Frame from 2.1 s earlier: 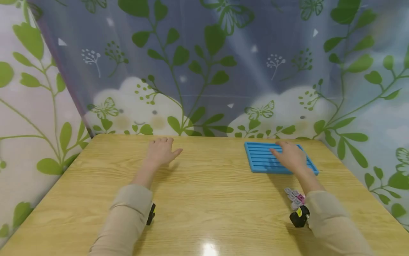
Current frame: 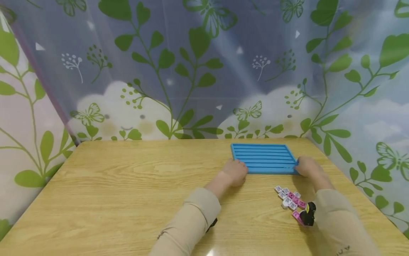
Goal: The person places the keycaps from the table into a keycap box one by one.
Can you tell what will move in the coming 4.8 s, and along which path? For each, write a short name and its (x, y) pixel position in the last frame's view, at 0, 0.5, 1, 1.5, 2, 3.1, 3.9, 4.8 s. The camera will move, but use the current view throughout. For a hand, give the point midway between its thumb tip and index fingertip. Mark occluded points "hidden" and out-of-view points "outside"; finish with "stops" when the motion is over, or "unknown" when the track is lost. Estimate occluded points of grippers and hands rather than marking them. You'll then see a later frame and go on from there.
blue slotted keycap box: (264, 159) (258, 161) (250, 162) (235, 162) (228, 161) (216, 165) (212, 168) (212, 169)
left hand: (243, 172) (233, 171) (224, 171) (209, 170) (201, 170) (188, 175) (185, 182) (194, 183)

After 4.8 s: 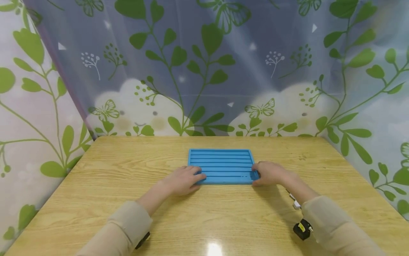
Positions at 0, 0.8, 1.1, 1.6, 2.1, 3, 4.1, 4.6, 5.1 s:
blue slotted keycap box: (222, 166) (228, 168) (230, 170) stops
white keycap: (290, 189) (290, 189) (290, 189) (290, 189) (290, 189) (289, 188) (284, 182) (273, 174) (265, 170)
left hand: (204, 179) (209, 182) (211, 184) (213, 185) (212, 185) (212, 185) stops
right hand: (249, 175) (257, 177) (260, 180) (261, 177) (276, 178) (284, 188) (279, 182) (267, 174) (260, 170)

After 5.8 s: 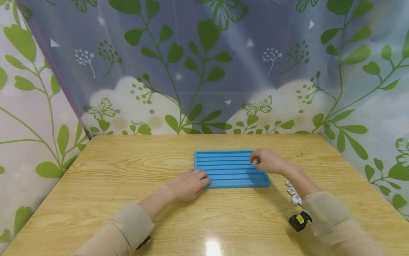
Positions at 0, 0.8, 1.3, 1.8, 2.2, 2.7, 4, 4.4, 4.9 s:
white keycap: (255, 161) (246, 158) (239, 156) (226, 153) (218, 153) (210, 152) (205, 154) stops
right hand: (250, 162) (241, 157) (234, 155) (222, 152) (215, 152) (207, 152) (203, 152) stops

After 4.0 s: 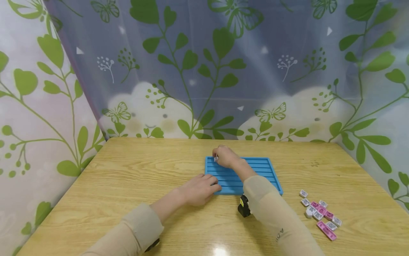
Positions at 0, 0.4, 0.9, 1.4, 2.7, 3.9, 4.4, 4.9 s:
right hand: (214, 157) (213, 156) (212, 157) (210, 157) (214, 155) (266, 169) (286, 185) (290, 190)

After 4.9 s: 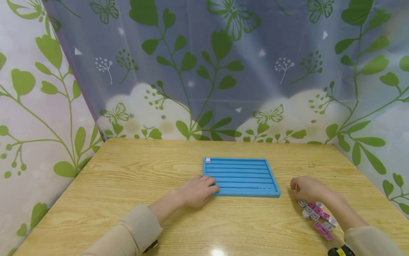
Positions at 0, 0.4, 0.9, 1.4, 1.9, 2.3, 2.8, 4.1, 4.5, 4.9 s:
white keycap: (297, 191) (296, 190) (295, 186) (290, 180) (276, 173) (266, 171) (258, 168) (233, 158) (222, 158) (218, 159)
right hand: (288, 191) (291, 190) (290, 184) (285, 179) (271, 171) (262, 168) (254, 165) (229, 157) (220, 156) (216, 157)

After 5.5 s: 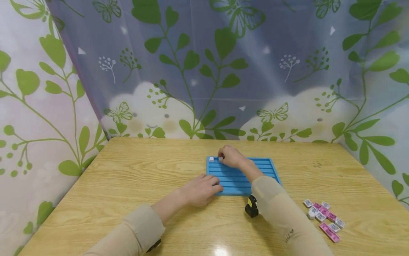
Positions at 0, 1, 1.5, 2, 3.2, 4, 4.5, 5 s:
right hand: (219, 157) (216, 157) (215, 157) (216, 156) (251, 158) (291, 188) (296, 200) (297, 200)

